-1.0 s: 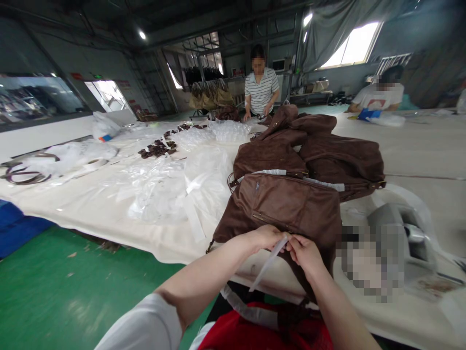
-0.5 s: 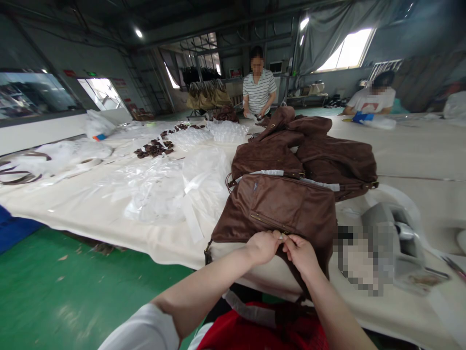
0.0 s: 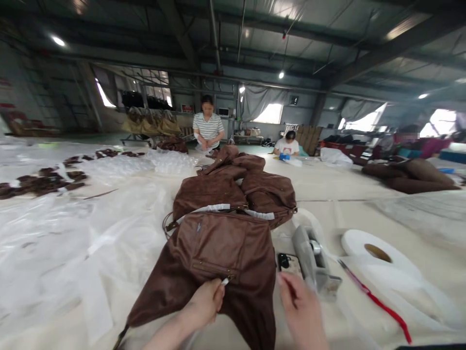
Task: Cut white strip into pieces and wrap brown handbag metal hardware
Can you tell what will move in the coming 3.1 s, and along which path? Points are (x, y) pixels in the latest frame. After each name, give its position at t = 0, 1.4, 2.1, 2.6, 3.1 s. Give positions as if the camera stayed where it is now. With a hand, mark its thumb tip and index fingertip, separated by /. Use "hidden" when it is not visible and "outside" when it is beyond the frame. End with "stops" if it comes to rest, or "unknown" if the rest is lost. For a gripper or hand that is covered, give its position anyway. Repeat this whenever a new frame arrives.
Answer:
narrow white wrapping strip: (225, 282) (205, 322) (204, 330) (202, 349) (229, 296)
left hand: (223, 284)/(223, 300) (227, 292)/(223, 306) (230, 287)/(224, 305) (227, 300)/(226, 319) (221, 315)/(225, 299)
right hand: (282, 279)/(280, 279) (245, 284)/(246, 297) (228, 300)/(227, 304) (228, 300)/(229, 308) (234, 286)/(232, 312)

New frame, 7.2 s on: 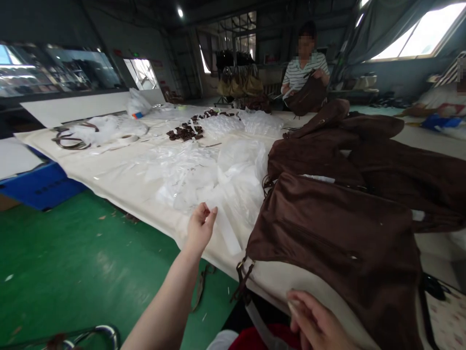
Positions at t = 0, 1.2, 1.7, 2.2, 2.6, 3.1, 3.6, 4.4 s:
brown handbag with zip pocket: (339, 238) (308, 228) (310, 227) (313, 227) (314, 226) (320, 228) (326, 229) (324, 231)
long white wrapping strip: (228, 231) (177, 347) (179, 345) (188, 337) (190, 345) (199, 335) (202, 340) (219, 323)
left hand: (216, 207)/(215, 210) (211, 324)/(206, 324) (214, 316)/(209, 319) (221, 307)/(216, 311) (230, 303)/(220, 311) (236, 295)/(223, 305) (238, 296)/(227, 306) (246, 277)/(242, 290)
right hand: (290, 303)/(285, 301) (257, 266)/(257, 267) (252, 271)/(252, 272) unknown

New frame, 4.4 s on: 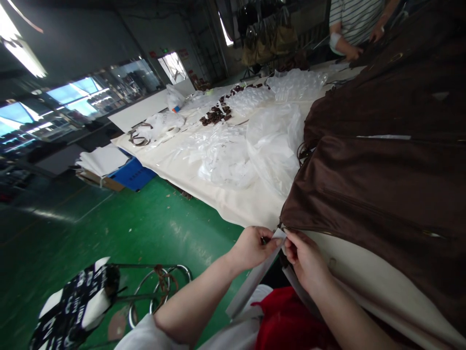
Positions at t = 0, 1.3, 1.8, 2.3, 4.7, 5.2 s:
brown handbag with zip pocket: (382, 199) (382, 199) (379, 198) (378, 199) (371, 207) (405, 205)
long white wrapping strip: (256, 274) (262, 261) (282, 241) (282, 233) (280, 227) (281, 245)
left hand: (280, 241)/(276, 252) (282, 230)/(277, 244) (281, 231)/(281, 240) (281, 248)/(284, 241) (290, 238)/(279, 244) (282, 251)/(280, 262)

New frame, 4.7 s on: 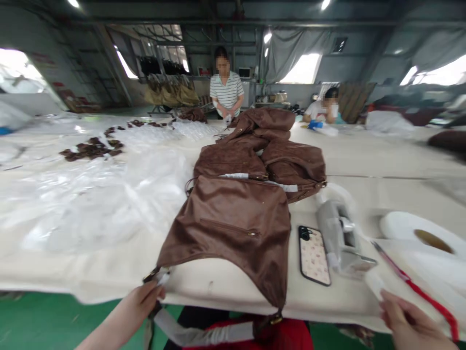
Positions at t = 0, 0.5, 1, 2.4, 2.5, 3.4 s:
brown handbag with zip pocket: (234, 226) (245, 221) (241, 221) (242, 225) (242, 225) (246, 233)
long white wrapping strip: (162, 279) (155, 303) (155, 305) (160, 311) (159, 313) (159, 333)
left hand: (171, 287)/(161, 301) (159, 310)/(156, 328) (153, 306)/(147, 335) (149, 336)/(160, 323) (148, 330)/(156, 328) (136, 277)/(139, 289)

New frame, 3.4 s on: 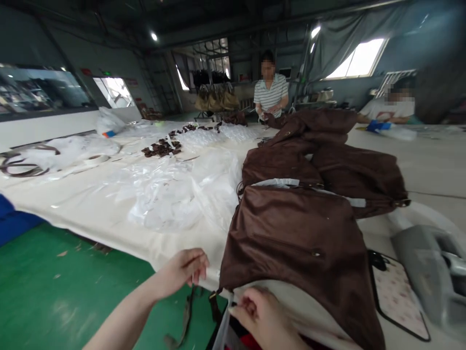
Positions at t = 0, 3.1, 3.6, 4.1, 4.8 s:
brown handbag with zip pocket: (299, 243) (307, 135) stops
brown handbag with brass zipper: (278, 165) hidden hidden (354, 235) (271, 256)
left hand: (207, 263)/(207, 274) (221, 235)/(221, 242) (223, 225)/(242, 247) (263, 267)/(276, 264) (225, 227)/(218, 220)

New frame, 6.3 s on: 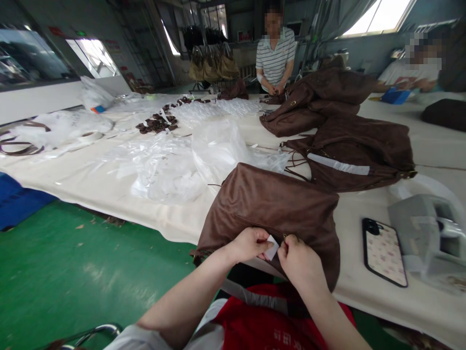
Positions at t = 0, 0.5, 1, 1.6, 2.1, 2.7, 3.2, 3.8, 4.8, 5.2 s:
brown handbag with brass zipper: (271, 216) (265, 213) (269, 213) (273, 215) (276, 220) (276, 219) (278, 218) (262, 219) (260, 221) (271, 224)
small white wrapping piece: (271, 248) (272, 244) (281, 236) (277, 237) (277, 237) (278, 235) (282, 238) (278, 239) stops
left hand: (277, 247)/(273, 250) (277, 241)/(275, 245) (281, 239)/(283, 247) (287, 239)/(279, 243) (275, 243)/(283, 243) (276, 239)/(282, 242) (274, 254)/(279, 238) (278, 242)/(277, 244) (276, 243)/(275, 247) (272, 244)/(276, 238)
right hand: (288, 244)/(289, 248) (290, 245)/(286, 247) (288, 248)/(283, 250) (282, 241)/(278, 249) (283, 237)/(279, 247) (281, 237)/(277, 246) (284, 238)/(282, 251) (351, 245)/(338, 245) outside/(461, 292) (352, 265)/(347, 272)

